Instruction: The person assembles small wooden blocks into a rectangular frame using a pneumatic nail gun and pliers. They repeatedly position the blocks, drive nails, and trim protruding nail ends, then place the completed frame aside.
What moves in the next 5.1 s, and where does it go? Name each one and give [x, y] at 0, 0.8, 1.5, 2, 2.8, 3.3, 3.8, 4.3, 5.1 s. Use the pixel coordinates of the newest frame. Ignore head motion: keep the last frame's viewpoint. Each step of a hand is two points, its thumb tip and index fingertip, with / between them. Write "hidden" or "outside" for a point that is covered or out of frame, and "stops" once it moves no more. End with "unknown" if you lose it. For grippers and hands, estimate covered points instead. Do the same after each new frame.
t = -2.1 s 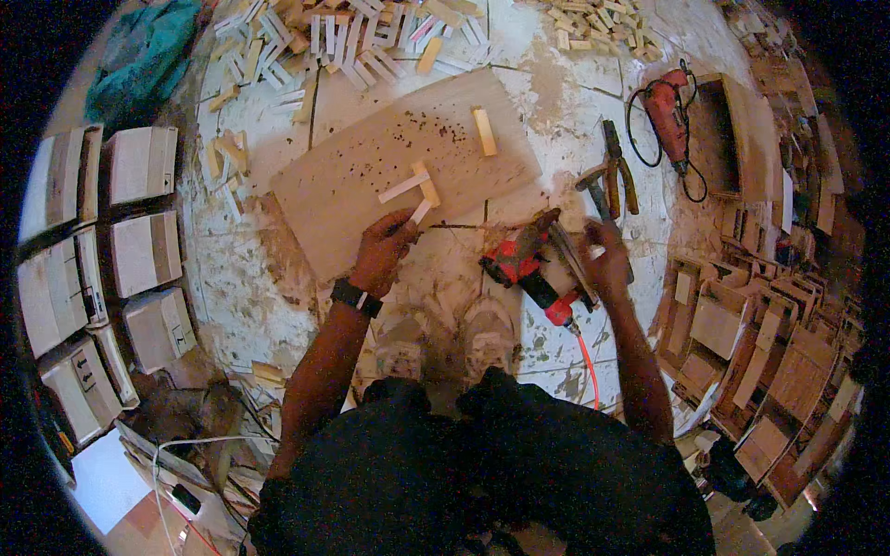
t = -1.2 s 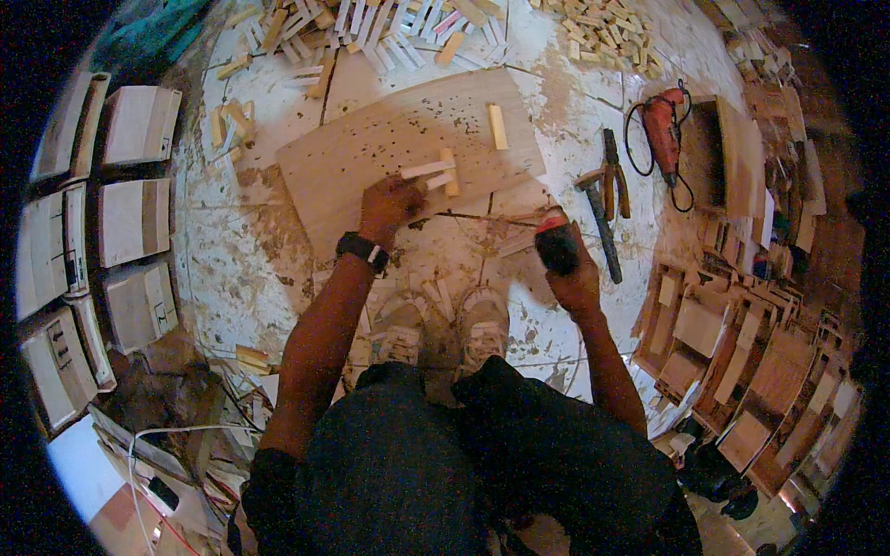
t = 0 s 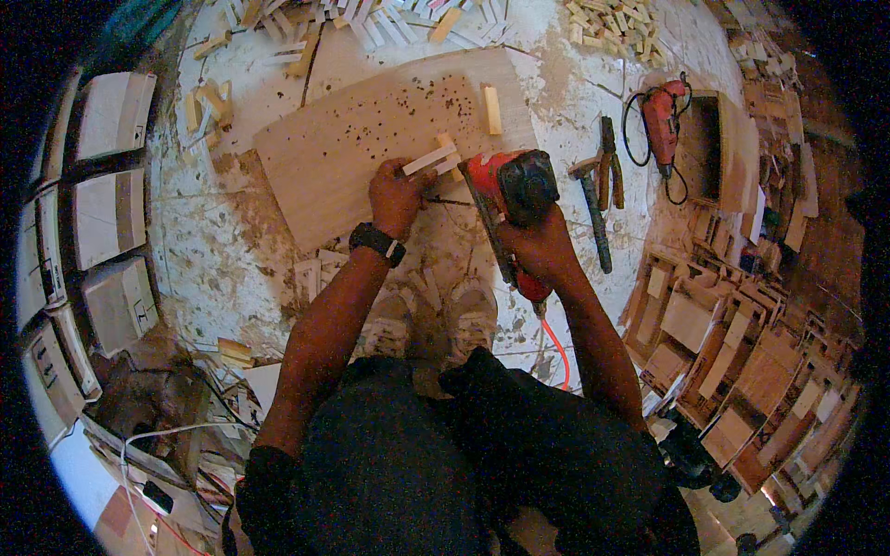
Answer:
red pneumatic nail gun: [509, 206] [498, 199] [578, 235] [586, 245] [568, 242] [558, 244] [558, 243] [561, 238] [536, 224]
wooden block with attached white strip: [448, 154] [448, 151] [443, 70] hidden hidden hidden hidden hidden hidden
white wooden strip: [446, 165] [443, 169] [423, 75] hidden hidden hidden hidden hidden hidden
small yellow wooden block: [492, 110] [492, 110] [492, 110] [484, 99] [430, 149] [415, 163] stops
left hand: [434, 175]/[413, 166] [434, 174]/[416, 167] [417, 87]/[403, 85] [492, 116]/[467, 94] [435, 167]/[416, 167] [419, 172]/[395, 156] [431, 283]/[440, 274] [425, 257]/[426, 243] [432, 268]/[429, 250]
right hand: [503, 225]/[502, 200] [485, 216]/[483, 192] [557, 246]/[574, 229] [565, 257]/[580, 239] [551, 251]/[560, 234] [540, 255]/[550, 238] [539, 262]/[550, 244] [539, 257]/[550, 237] [515, 244]/[527, 227]

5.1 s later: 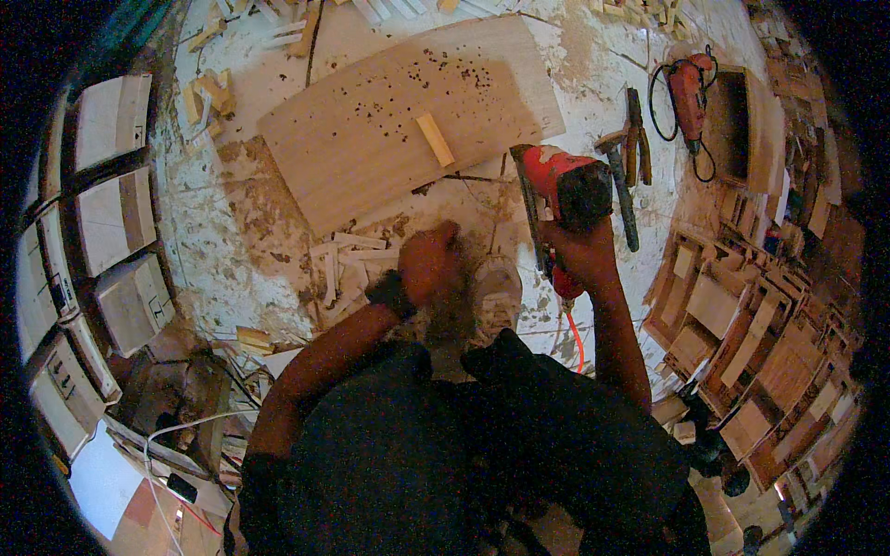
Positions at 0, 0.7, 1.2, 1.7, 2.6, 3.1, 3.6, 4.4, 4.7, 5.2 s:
red pneumatic nail gun: [562, 202] [487, 176] [464, 159] [471, 168] [639, 234] [596, 230] [582, 228] stops
pliers with brown handles: [637, 135] [637, 135] [637, 135] [637, 135] [637, 135] [637, 135] [637, 135] [637, 132] [638, 139] [552, 197]
white wooden strip: hidden [420, 146] [419, 146] [421, 143] [416, 126] stops
white wooden strip: hidden hidden hidden hidden hidden [502, 204] [485, 208] [499, 183] [510, 155] [512, 143]
left hand: [453, 247]/[450, 228] [413, 153]/[410, 154] [418, 153]/[414, 152] [416, 151]/[413, 151] [522, 216]/[520, 207] [501, 220]/[502, 205] [487, 222]/[482, 200] [501, 196]/[499, 179] [501, 171]/[507, 150] [496, 155]/[508, 137]
right hand: [540, 223]/[552, 204] [488, 218]/[495, 201] [475, 205]/[479, 180] [482, 204]/[484, 171] [604, 250]/[619, 232] [587, 234]/[583, 225] [561, 223]/[552, 221] [611, 156]/[649, 150] [620, 144]/[633, 135] [559, 249]/[545, 207]

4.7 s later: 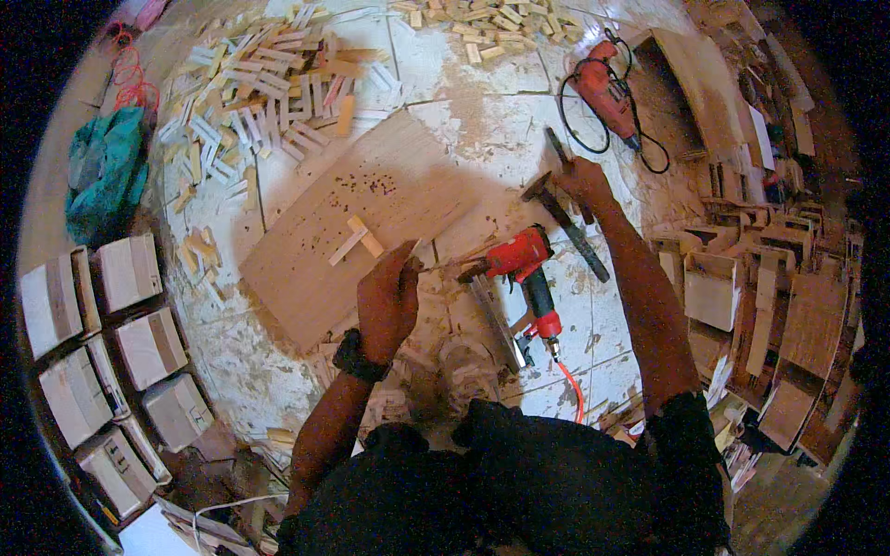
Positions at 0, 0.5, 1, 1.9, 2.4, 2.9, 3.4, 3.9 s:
pliers with brown handles: [567, 167] [461, 273] [442, 276] [456, 317] [467, 323] [530, 182] [590, 211] [590, 222]
white wooden strip: [417, 249] [411, 239] [405, 248] [414, 247] [398, 261] [385, 272] [370, 257] [365, 247]
left hand: [413, 266]/[414, 245] [401, 255]/[406, 235] [387, 271]/[393, 243] [397, 263]/[399, 250] [312, 194]/[311, 191] [381, 280]/[382, 268] [362, 270]/[348, 260] [362, 256]/[338, 244]
right hand: [554, 179]/[567, 164] [491, 315]/[471, 280] [469, 311]/[464, 276] [464, 355]/[450, 329] [486, 337]/[476, 305] [536, 213]/[546, 195] [582, 215]/[602, 197] [530, 278]/[536, 263]

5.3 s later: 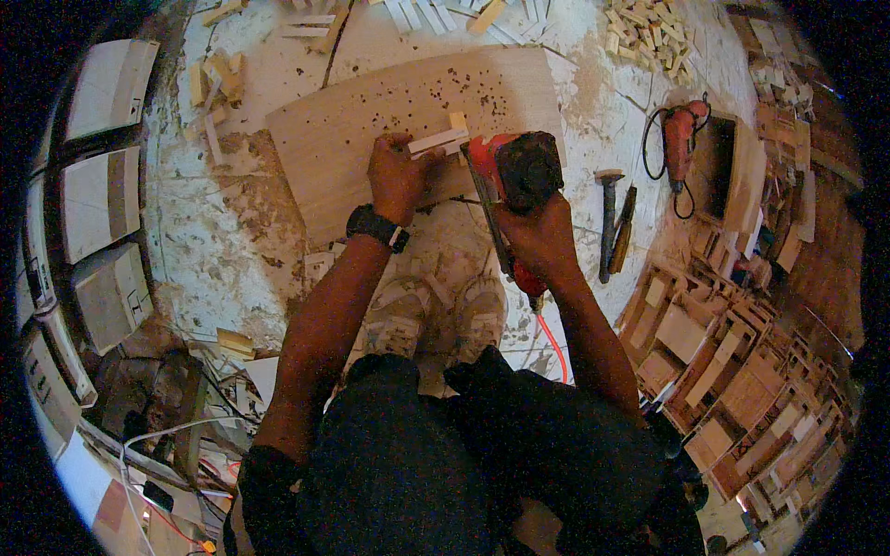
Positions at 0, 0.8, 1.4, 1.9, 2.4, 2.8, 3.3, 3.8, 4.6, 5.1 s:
red pneumatic nail gun: [512, 192] [510, 189] [587, 212] [619, 249] [629, 262] [621, 257] [603, 252] [594, 276] [594, 276] [614, 276]
small yellow wooden block: [460, 133] [460, 133] [457, 137] [464, 141] outside hidden hidden hidden hidden hidden
white wooden strip: [437, 139] [437, 139] [431, 139] [439, 135] outside hidden hidden hidden hidden hidden
white wooden strip: [446, 150] [447, 151] [448, 145] [428, 147] [406, 8] hidden hidden hidden hidden hidden
small yellow wooden block: hidden hidden hidden hidden hidden hidden [234, 342] [234, 342] [295, 200] [471, 153]
small yellow wooden block: hidden hidden hidden hidden hidden hidden [235, 355] [235, 355] [290, 210] [507, 138]
left hand: [436, 157]/[404, 141] [441, 155]/[407, 142] [433, 152]/[412, 141] [415, 139]/[424, 128] [395, 12]/outside [340, 196]/[323, 178] [323, 290]/[310, 278] [270, 264]/[259, 263] [316, 200]/[282, 184] [470, 152]/[456, 122]
right hand: [499, 210]/[506, 201] [499, 214]/[502, 197] [556, 214]/[566, 198] [572, 246]/[585, 232] [577, 246]/[585, 236] [570, 247]/[583, 233] [565, 247]/[577, 230] [587, 254]/[597, 240] [583, 258]/[597, 238] [579, 275]/[589, 262]

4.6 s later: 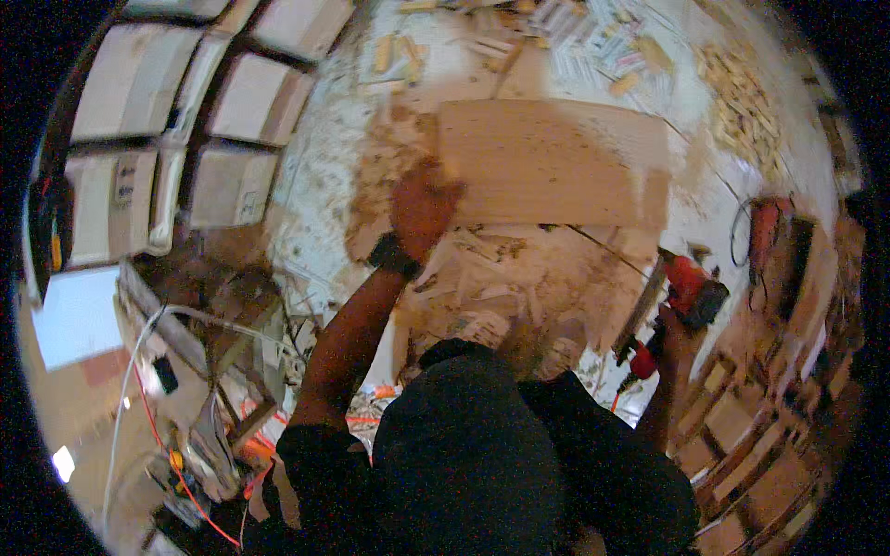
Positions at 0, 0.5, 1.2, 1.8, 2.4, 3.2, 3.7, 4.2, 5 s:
red pneumatic nail gun: [676, 306] [672, 322] [668, 316] [666, 317] [667, 313] [665, 288] [646, 252] [626, 230] [619, 225]
small yellow wooden block: [448, 174] [594, 192] [582, 193] [588, 186] stops
small yellow wooden block: [439, 181] [625, 189] stops
left hand: [458, 187]/[432, 164] [592, 195]/[585, 167] [578, 192]/[567, 170] [547, 298]/[554, 283] [534, 309]/[536, 300] [575, 198]/[575, 191] [568, 183]/[566, 180] stops
right hand: [664, 308]/[679, 295] [656, 328]/[667, 319] [650, 320]/[665, 310] [649, 320]/[663, 310] [647, 319]/[661, 308] [643, 297]/[659, 284] [627, 266]/[636, 258] [609, 245]/[616, 233] [601, 239]/[607, 227]

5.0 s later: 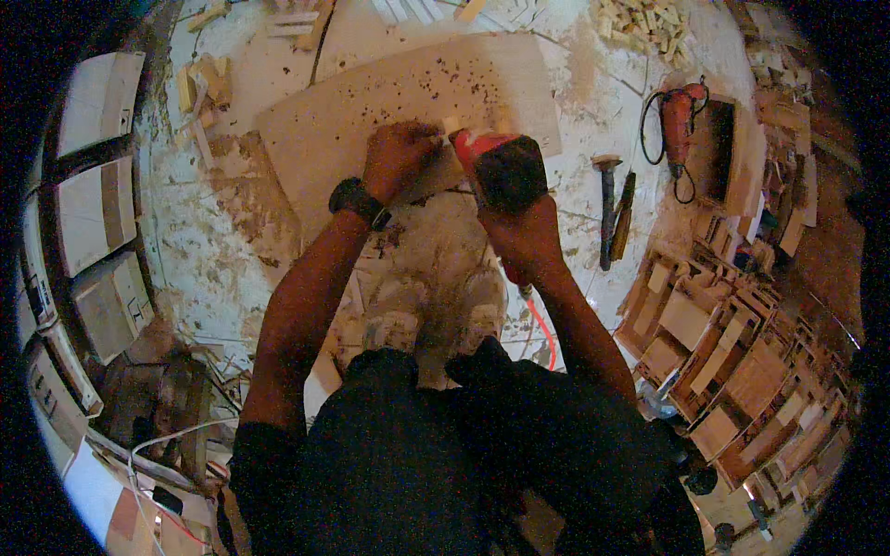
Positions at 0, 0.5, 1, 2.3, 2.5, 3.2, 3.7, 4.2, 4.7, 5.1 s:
red pneumatic nail gun: [501, 181] [589, 218] [575, 227] [537, 214] [533, 212] [509, 196] [505, 196] [551, 202] [592, 218] [599, 236]
white wooden strip: hidden hidden [381, 239] [438, 156] [439, 156] [439, 154] [439, 154] [438, 150] hidden hidden
left hand: [437, 145]/[434, 134] [370, 199]/[369, 185] [378, 238]/[377, 225] [418, 164]/[391, 146] [421, 163]/[391, 146] [425, 159]/[393, 140] [426, 159]/[393, 143] [415, 152]/[403, 146] [436, 59]/[410, 39] [486, 137]/[466, 119]
right hand: [483, 204]/[488, 188] [568, 230]/[585, 210] [550, 243]/[564, 222] [517, 246]/[525, 222] [516, 243]/[524, 220] [495, 224]/[499, 201] [489, 223]/[494, 208] [524, 231]/[531, 213] [569, 230]/[587, 213] [574, 246]/[590, 228]

